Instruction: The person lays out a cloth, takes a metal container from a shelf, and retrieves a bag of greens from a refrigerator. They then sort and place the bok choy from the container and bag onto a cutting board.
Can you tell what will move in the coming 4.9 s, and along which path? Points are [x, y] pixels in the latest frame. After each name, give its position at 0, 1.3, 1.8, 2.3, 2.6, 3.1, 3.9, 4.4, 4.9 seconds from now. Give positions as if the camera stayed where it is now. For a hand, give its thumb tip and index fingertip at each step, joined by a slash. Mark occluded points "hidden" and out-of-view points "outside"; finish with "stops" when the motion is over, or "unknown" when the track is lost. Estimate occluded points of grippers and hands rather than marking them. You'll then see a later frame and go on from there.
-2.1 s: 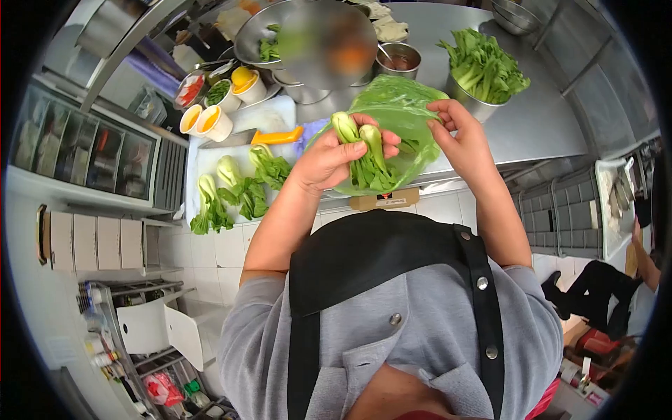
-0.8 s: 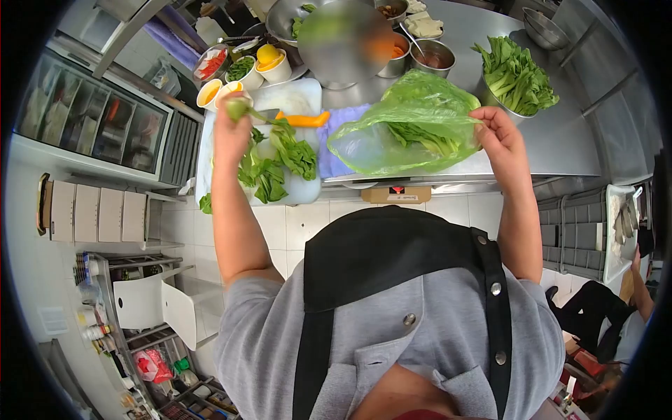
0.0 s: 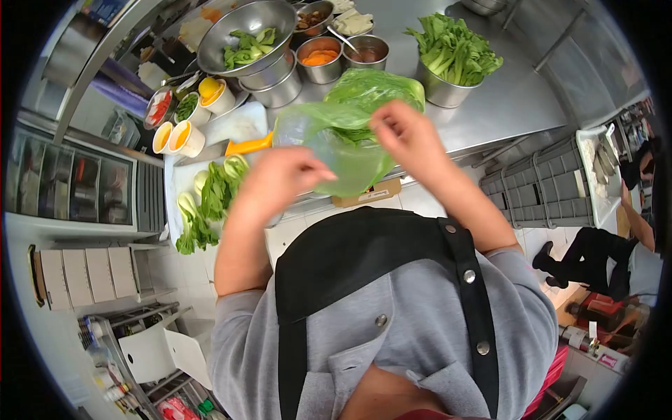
green plastic bag: [357, 124] [365, 129] [371, 127] [363, 129] [367, 130] [354, 135] [350, 136] [354, 131] [364, 126]
bunch of bok choy: hidden hidden [387, 148] [362, 158] [321, 189] [149, 213] [198, 210] [200, 205] [200, 205]
left hand: [321, 173]/[321, 171] [388, 124]/[390, 118] [395, 133]/[397, 127] [360, 137]/[365, 133] [329, 201]/[336, 191] [168, 209]/[167, 202] [183, 198]/[190, 186] [260, 204]/[272, 197] [351, 128]/[354, 105]
right hand: [373, 126]/[376, 121] [411, 134]/[409, 128] [416, 132]/[416, 133] [423, 126]/[425, 124] [444, 120]/[443, 113] [406, 97]/[403, 93] [425, 115]/[418, 110] [370, 170]/[366, 140] [419, 117]/[413, 96]

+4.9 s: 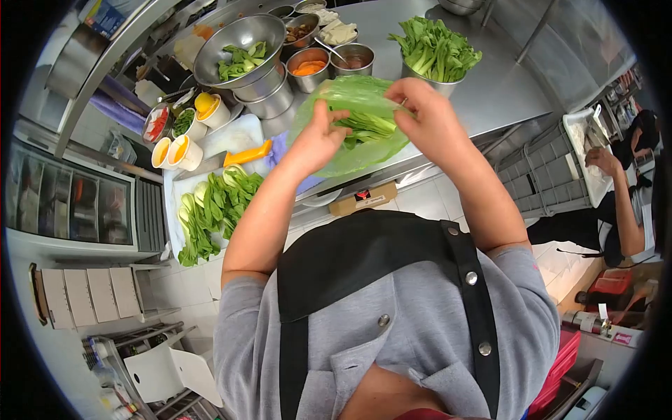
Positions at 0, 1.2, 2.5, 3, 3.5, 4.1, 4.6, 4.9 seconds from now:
green plastic bag: [354, 124] [359, 126] [355, 130] [350, 128] [388, 121] [493, 114] [492, 63] [490, 65]
bunch of bok choy: hidden [351, 124] [171, 194] [220, 196] stops
left hand: [342, 129]/[343, 108] [360, 153]/[372, 128] [157, 168]/[144, 162] [234, 184]/[192, 158] [381, 134]/[376, 115] [416, 140]/[417, 121] [384, 176]/[380, 164] [352, 187]/[346, 173]
right hand: [403, 111]/[395, 93] [405, 134]/[390, 111] [386, 94]/[378, 87] [375, 79]/[363, 76] [391, 134]/[388, 94] [518, 87]/[516, 82] [478, 53]/[487, 40] [413, 84]/[415, 68]

